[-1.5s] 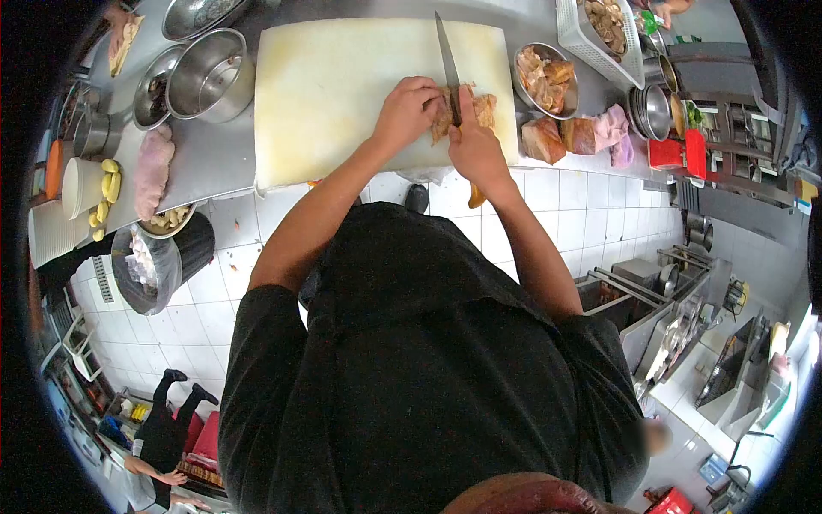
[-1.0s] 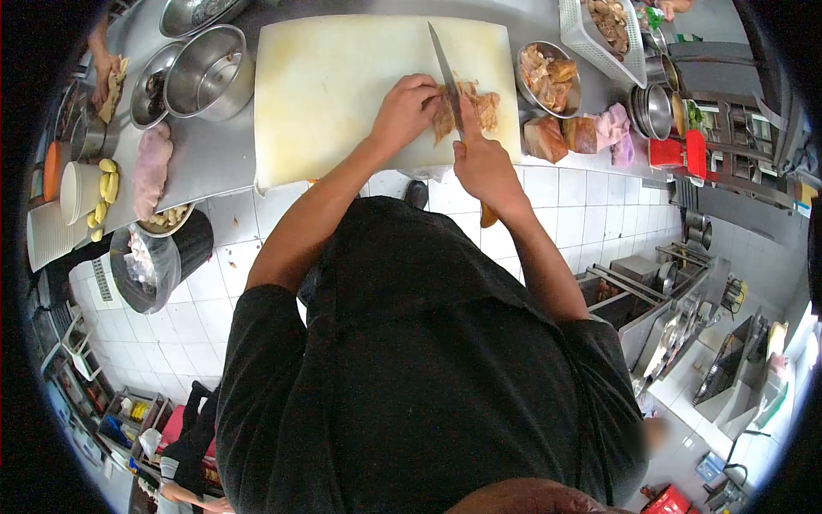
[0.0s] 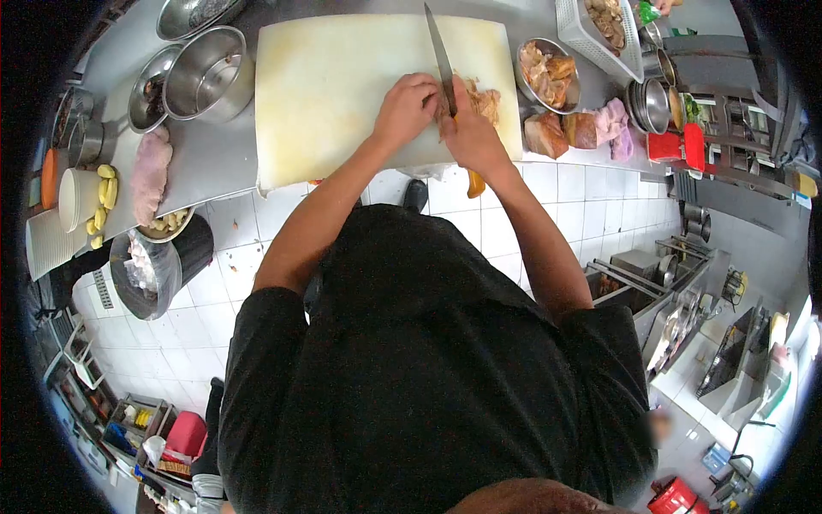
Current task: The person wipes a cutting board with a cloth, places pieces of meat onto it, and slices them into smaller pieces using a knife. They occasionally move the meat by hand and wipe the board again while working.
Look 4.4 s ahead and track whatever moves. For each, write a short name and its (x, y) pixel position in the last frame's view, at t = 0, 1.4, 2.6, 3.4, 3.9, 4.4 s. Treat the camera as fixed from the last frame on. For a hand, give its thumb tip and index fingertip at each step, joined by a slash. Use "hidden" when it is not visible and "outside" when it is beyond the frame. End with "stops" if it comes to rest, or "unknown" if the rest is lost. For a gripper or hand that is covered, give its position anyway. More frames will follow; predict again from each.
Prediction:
knife with orange handle: (451, 100) (447, 104) (454, 143) (473, 114) (510, 109) (510, 108)
left hand: (435, 93)/(437, 87) (432, 95)/(434, 91) (428, 86)/(429, 82) (432, 90)/(427, 81) (487, 76)/(482, 61) (541, 61)/(548, 58)
right hand: (451, 113)/(462, 74) (446, 130)/(461, 89) (450, 157)/(466, 112) (469, 133)/(480, 99) (505, 133)/(512, 110) (511, 133)/(507, 118)

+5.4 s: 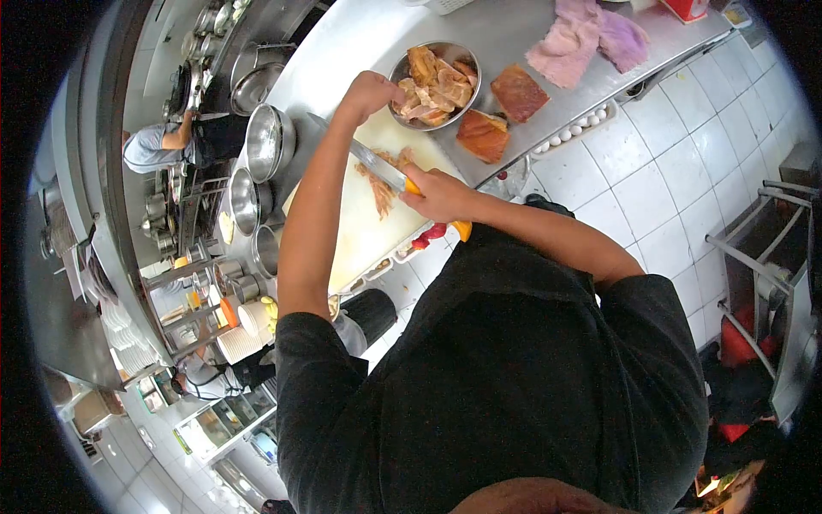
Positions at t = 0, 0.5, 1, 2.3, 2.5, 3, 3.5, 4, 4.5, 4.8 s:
knife with orange handle: (390, 175) (396, 175) (384, 200) (394, 208) (395, 207) (390, 211) (390, 211) (384, 221) (374, 224) (369, 194)
browned meat cut into a heap of strips: (384, 180) (384, 180) (384, 180) (402, 156) stops
flat tan slice of meat: (408, 95) (360, 86) (274, 215) (352, 225) (356, 217) (354, 219) (364, 208) (367, 216) stops
small pinkish meat scrap: hidden hidden (303, 223) (337, 208) stops
left hand: (403, 99)/(394, 98) (353, 89)/(350, 89) (271, 220)/(270, 218) (367, 235)/(354, 223) (362, 228)/(359, 217) (365, 226)/(359, 217) (359, 208)/(363, 199) (366, 215)/(363, 208) stops
right hand: (403, 197)/(408, 176) (402, 195)/(406, 167) (388, 217)/(392, 193) (401, 226)/(405, 202) (402, 224)/(405, 202) (396, 230)/(404, 205) (397, 229)/(404, 204) (389, 236)/(398, 220) (379, 238)/(386, 225) (376, 210)/(382, 196)

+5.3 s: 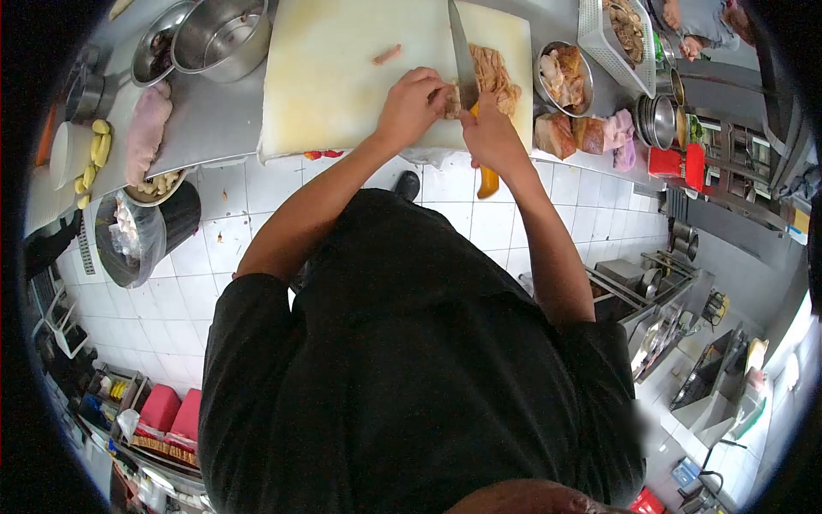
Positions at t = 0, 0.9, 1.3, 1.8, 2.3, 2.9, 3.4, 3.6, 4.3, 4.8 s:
knife with orange handle: (469, 94) (456, 109) (453, 105) (451, 99) (445, 101) (445, 96) (462, 88) (431, 102) (467, 106) (467, 113)
small pinkish meat scrap: (387, 54) (387, 54) (387, 54) (387, 54) (387, 54) (387, 54) (386, 54) (386, 54) (433, 93) (437, 84)
left hand: (442, 94)/(442, 90) (439, 93)/(440, 88) (439, 91)/(440, 88) (437, 89)/(437, 84) (432, 75)/(434, 73) (418, 71)/(420, 69) (398, 62)/(394, 56) (396, 50)/(381, 49) (418, 98)/(424, 93) (433, 76)/(433, 70)
right hand: (463, 114)/(479, 111) (448, 128)/(464, 126) (447, 128)/(464, 122) (442, 117)/(458, 114) (433, 128)/(452, 114) (436, 118)/(449, 110) (451, 109)/(461, 107) (430, 118)/(441, 117) (470, 125)/(479, 119) (465, 132)/(477, 126)

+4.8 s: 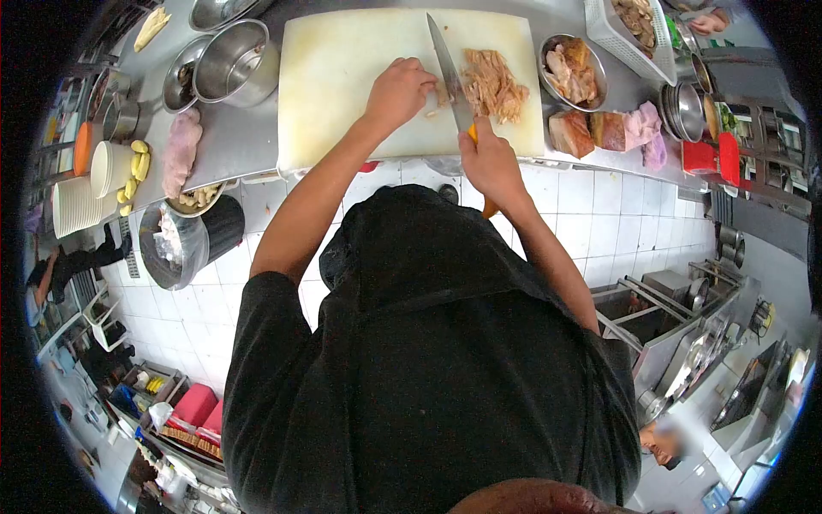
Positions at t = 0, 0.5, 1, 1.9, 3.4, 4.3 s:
knife with orange handle: (464, 117) (447, 100) (459, 73) (503, 95) (519, 107) (514, 99)
pale fatty slice of meat: hidden hidden hidden hidden (596, 79) (632, 65)
left hand: (431, 85)/(430, 79) (431, 88)/(432, 84) (439, 92)/(444, 85) (597, 64)/(580, 45) (595, 67)/(603, 75) (633, 55)/(627, 48)
right hand: (463, 135)/(477, 128) (446, 121)/(460, 117) (455, 88)/(467, 89) (506, 127)/(500, 122) (522, 130)/(513, 124) (515, 125)/(508, 120)

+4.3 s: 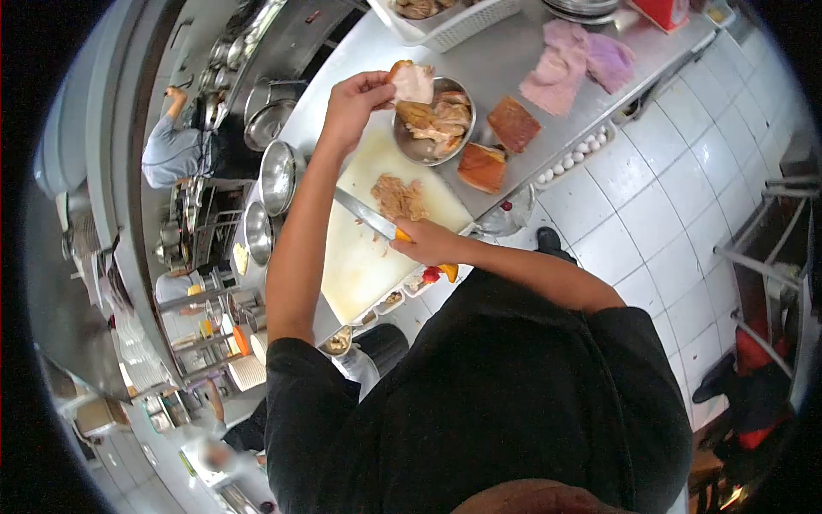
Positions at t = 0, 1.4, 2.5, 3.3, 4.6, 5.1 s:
knife with orange handle: (381, 225) (389, 244) (367, 238) (361, 250) (370, 255) (371, 249)
pale fatty slice of meat: (412, 82) (366, 254) (368, 250) (368, 252) (366, 254) (366, 246)
left hand: (391, 86)/(392, 79) (362, 265)/(357, 259) (366, 260)/(364, 256) stops
right hand: (392, 244)/(400, 234) (393, 258)/(401, 243) (374, 254)/(382, 242) (364, 264)/(374, 252) (373, 269)/(379, 254) (378, 264)/(384, 251)

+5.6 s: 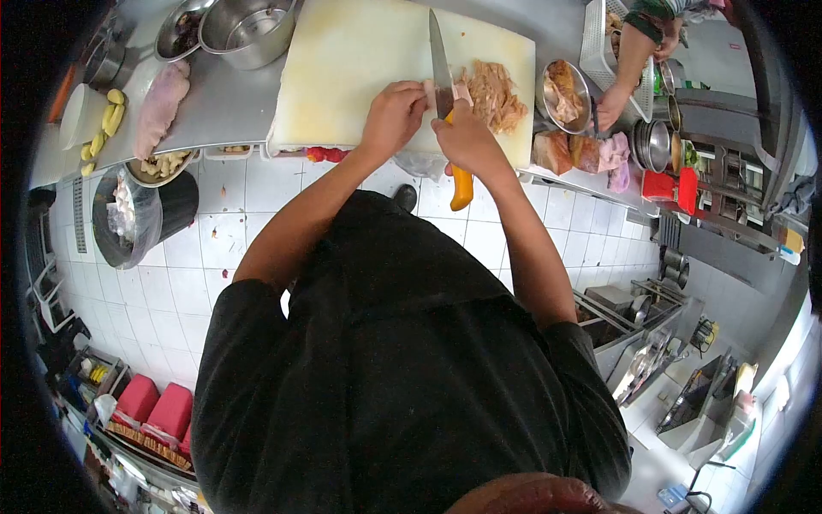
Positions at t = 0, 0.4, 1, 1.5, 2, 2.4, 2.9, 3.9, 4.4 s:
knife with orange handle: (446, 108) (436, 85) (482, 87) (428, 81) (417, 87) (500, 101) (508, 125) (477, 125) (485, 119)
pale fatty slice of meat: (442, 95) (448, 90) (458, 90) (458, 90) (458, 90) (458, 90) (464, 97) (451, 92) (460, 93)
thin strip of pork rind: hidden hidden hidden (401, 82) (399, 83) (358, 41) stops
left hand: (422, 103)/(424, 101) (421, 101)/(423, 94) (418, 99)/(426, 78) (372, 93)/(369, 74) (390, 91)/(398, 77) (354, 48)/(363, 31) (446, 111)/(457, 101) (421, 86)/(418, 77) (449, 101)/(450, 91)
right hand: (436, 123)/(452, 120) (429, 112)/(446, 103) (475, 104)/(482, 102) (425, 103)/(440, 95) (414, 101)/(423, 98) (490, 122)/(496, 118) (501, 142)/(510, 149) (476, 147)/(485, 146) (478, 137)/(490, 137)

